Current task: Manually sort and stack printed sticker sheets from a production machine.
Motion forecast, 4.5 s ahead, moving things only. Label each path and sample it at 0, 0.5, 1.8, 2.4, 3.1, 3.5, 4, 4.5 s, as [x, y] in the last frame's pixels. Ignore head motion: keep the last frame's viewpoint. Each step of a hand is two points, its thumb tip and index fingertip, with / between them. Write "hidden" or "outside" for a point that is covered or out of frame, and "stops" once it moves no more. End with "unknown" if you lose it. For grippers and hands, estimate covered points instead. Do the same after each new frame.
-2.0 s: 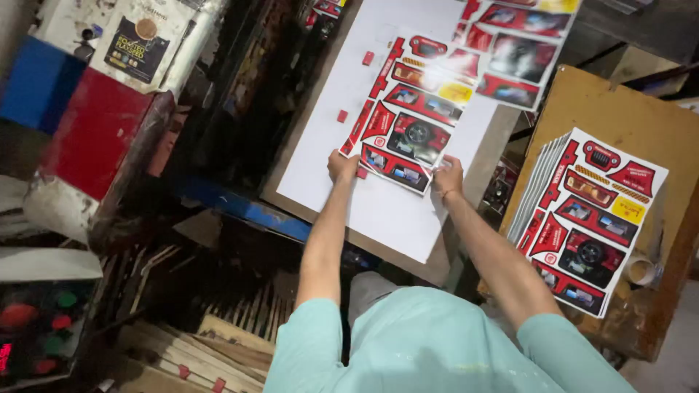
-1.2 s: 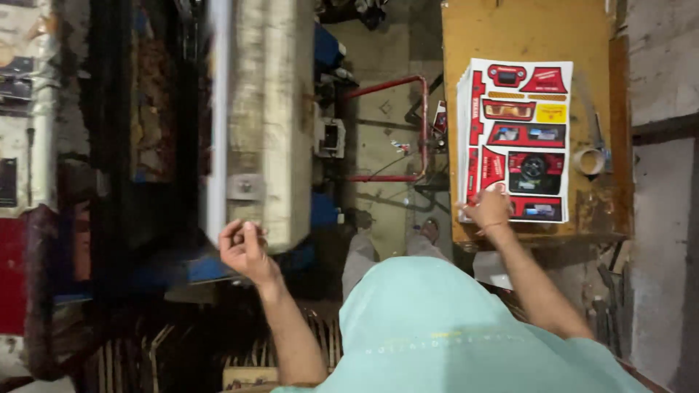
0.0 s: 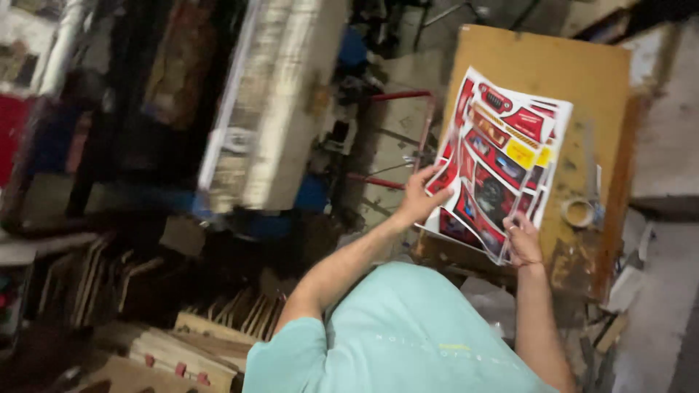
red car sticker sheet: [486, 169] [335, 95] hidden hidden outside hidden hidden hidden
red car sticker sheet: hidden [486, 153] [517, 158] [445, 121] [213, 36] outside stops
red car sticker sheet: hidden hidden hidden [502, 156] [502, 156] [502, 156] [507, 163] [488, 163]
left hand: [452, 190]/[447, 169] [284, 137]/[274, 136] [441, 245]/[448, 229] [422, 171]/[421, 151] [276, 129]/[271, 130] [249, 145]/[241, 138] [374, 187]/[372, 175] [473, 188]/[471, 180]
right hand: [502, 215]/[509, 204] [355, 133]/[363, 122] [446, 206]/[452, 206] [481, 202]/[477, 186] [357, 134]/[358, 120] [419, 143]/[423, 142] [443, 199]/[452, 201] [504, 218]/[516, 212]

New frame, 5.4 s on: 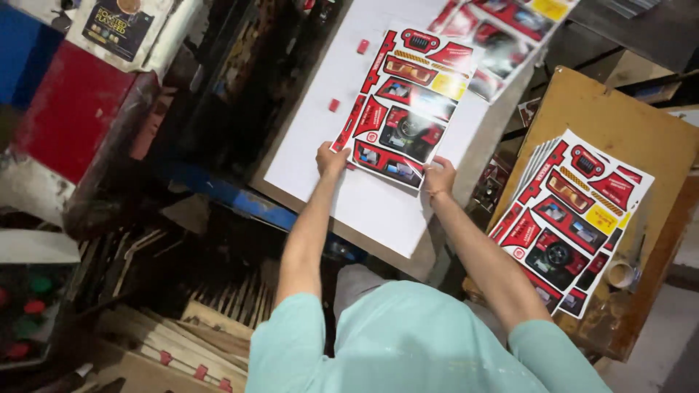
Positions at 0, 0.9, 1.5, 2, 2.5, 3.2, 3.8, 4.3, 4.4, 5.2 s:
red car sticker sheet: [406, 107] hidden hidden hidden [520, 36] hidden hidden hidden hidden hidden
red car sticker sheet: [566, 222] [584, 246] [590, 244] [566, 183] [419, 97] [358, 59] stops
red car sticker sheet: hidden hidden hidden [588, 229] [588, 229] [588, 229] [592, 247] [599, 222] [578, 213] [427, 104]
left hand: [349, 149]/[339, 148] [389, 199]/[386, 192] [520, 265]/[516, 259] [492, 226]/[491, 206] [362, 142]/[347, 138] [305, 180]/[290, 172] [513, 306]/[516, 285] [578, 276]/[581, 251] [538, 249]/[541, 227] [362, 147]/[353, 144]
right hand: [424, 166]/[432, 158] [493, 256]/[516, 263] [547, 282]/[550, 274] [533, 262]/[527, 240] [436, 164]/[444, 154] [531, 245]/[540, 250] [529, 273]/[533, 274] [573, 290]/[568, 272] [564, 275]/[559, 254] [444, 175]/[446, 163]

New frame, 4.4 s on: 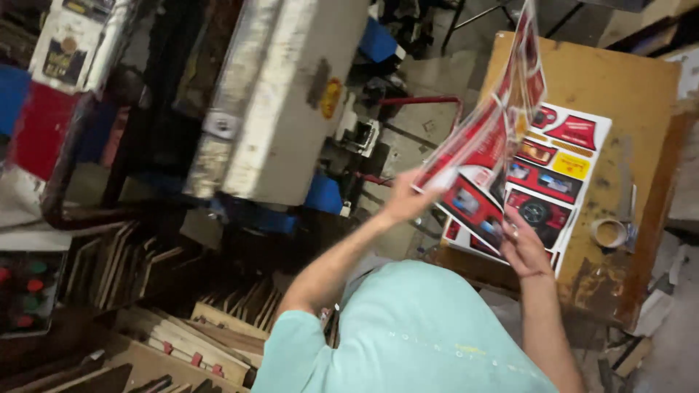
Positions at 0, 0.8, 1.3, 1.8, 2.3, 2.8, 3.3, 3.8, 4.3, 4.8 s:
red car sticker sheet: [486, 153] [345, 85] [278, 54] [278, 54] [278, 54] [278, 54] [278, 54] hidden hidden hidden
red car sticker sheet: [543, 186] [543, 186] [543, 186] [548, 187] [540, 160] [362, 69] [345, 75] [286, 34] hidden hidden
red car sticker sheet: hidden hidden hidden hidden [565, 186] [565, 186] [565, 186] [565, 186] [547, 186] [533, 167]
left hand: [443, 190]/[443, 169] [312, 139]/[305, 139] [270, 161]/[265, 155] [482, 261]/[486, 246] [507, 211]/[509, 197] [316, 133]/[312, 130] [317, 132]/[310, 133] [278, 158]/[277, 154] [485, 261]/[488, 247] [512, 210]/[514, 193]
right hand: [506, 224]/[503, 206] [387, 151]/[389, 140] [468, 213]/[484, 220] [479, 221]/[487, 221] [538, 247]/[535, 229] [400, 148]/[410, 129] [396, 139]/[398, 127] [476, 219]/[497, 227] [488, 221]/[493, 223] [544, 236]/[541, 221]

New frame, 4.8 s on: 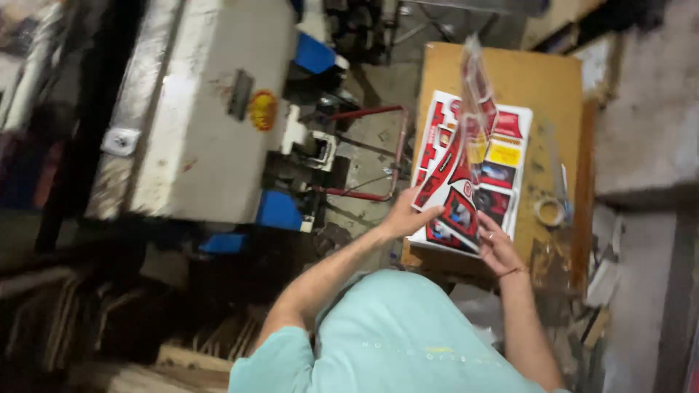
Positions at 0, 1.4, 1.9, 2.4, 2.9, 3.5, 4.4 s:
red car sticker sheet: [459, 164] [223, 86] [223, 86] [223, 86] [223, 86] [223, 86] hidden
red car sticker sheet: [497, 169] [497, 169] [480, 175] [467, 161] [306, 84] [290, 95] hidden
left hand: [438, 207]/[438, 191] [226, 184]/[220, 178] [417, 241]/[419, 226] [449, 195]/[447, 179] [265, 158]/[261, 153] [266, 156]/[261, 157] [423, 240]/[424, 226]
right hand: [481, 225]/[478, 211] [415, 190]/[427, 190] [427, 214]/[433, 214] [494, 223]/[491, 211] [360, 155]/[363, 139] [345, 146]/[346, 138] [431, 208]/[438, 208]

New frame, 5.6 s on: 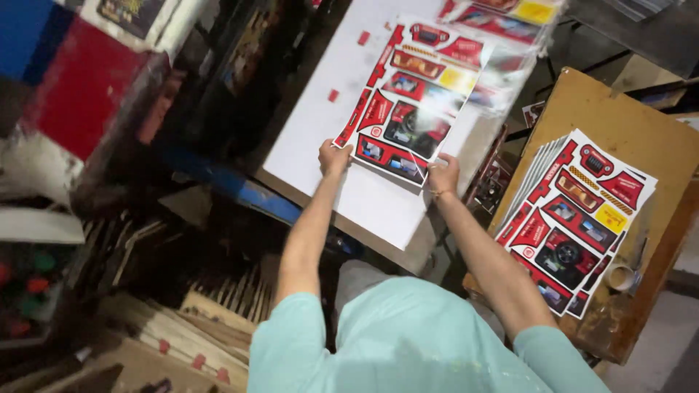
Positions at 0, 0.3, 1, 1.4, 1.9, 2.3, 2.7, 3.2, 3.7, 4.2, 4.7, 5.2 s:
red car sticker sheet: [413, 100] [415, 102] hidden hidden hidden [353, 72] [353, 72] hidden hidden hidden hidden hidden
red car sticker sheet: [573, 222] [573, 222] [592, 240] [594, 244] [580, 214] [454, 95] [415, 96] [352, 66] stops
red car sticker sheet: hidden hidden hidden hidden [581, 229] [581, 229] [581, 229] [581, 229] [581, 229] [580, 238] [505, 134] [414, 102]
left hand: [351, 147]/[343, 144] [356, 142]/[345, 139] [408, 200]/[404, 189] [522, 294]/[527, 259] [558, 258]/[558, 238] [379, 157]/[374, 151] [359, 137]/[350, 137] [319, 160]/[310, 151] [501, 268]/[500, 255] [547, 276]/[540, 263] [421, 186]/[417, 173] [360, 142]/[351, 142]
right hand: [430, 163]/[439, 154] [437, 172]/[438, 158] [495, 254]/[508, 262] [525, 266]/[520, 258] [551, 279]/[546, 254] [467, 186]/[473, 162] [434, 167]/[439, 152] [519, 214]/[527, 216] [515, 265]/[529, 272] [561, 280]/[579, 274] [513, 214]/[518, 196] [440, 157]/[445, 146]

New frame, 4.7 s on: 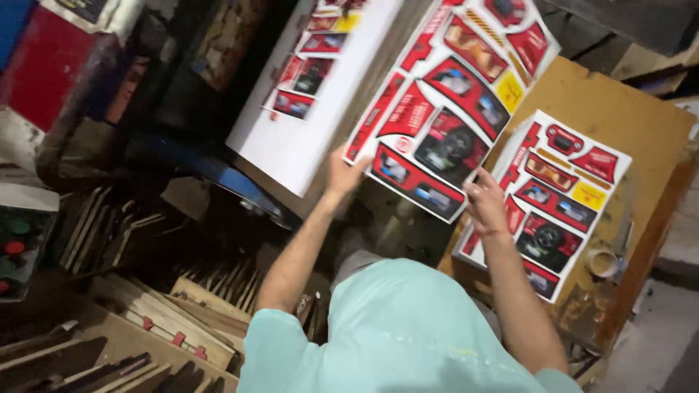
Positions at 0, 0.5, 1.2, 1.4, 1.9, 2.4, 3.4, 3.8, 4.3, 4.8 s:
red car sticker sheet: [453, 104] [374, 81] hidden hidden hidden [327, 31] [327, 31] hidden hidden hidden
red car sticker sheet: [552, 205] [552, 205] [552, 205] [552, 205] [550, 213] [479, 97] [330, 53] stops
red car sticker sheet: hidden hidden hidden hidden hidden [565, 205] [565, 205] [565, 205] [553, 207] [496, 108]
left hand: [370, 156]/[366, 145] [324, 122]/[315, 123] [323, 159]/[319, 153] [431, 208]/[431, 198] [523, 255]/[516, 242] [409, 158]/[409, 148] [282, 114]/[276, 108] [426, 178]/[424, 171] [513, 247]/[509, 239] [434, 169]/[432, 155]
right hand: [467, 186]/[474, 168] [406, 137]/[411, 126] [479, 245]/[498, 252] [486, 243]/[498, 248] [546, 276]/[556, 270] [495, 197]/[496, 177] [469, 168]/[482, 167] [489, 232]/[501, 238] [536, 264]/[546, 258] [499, 207]/[499, 187]

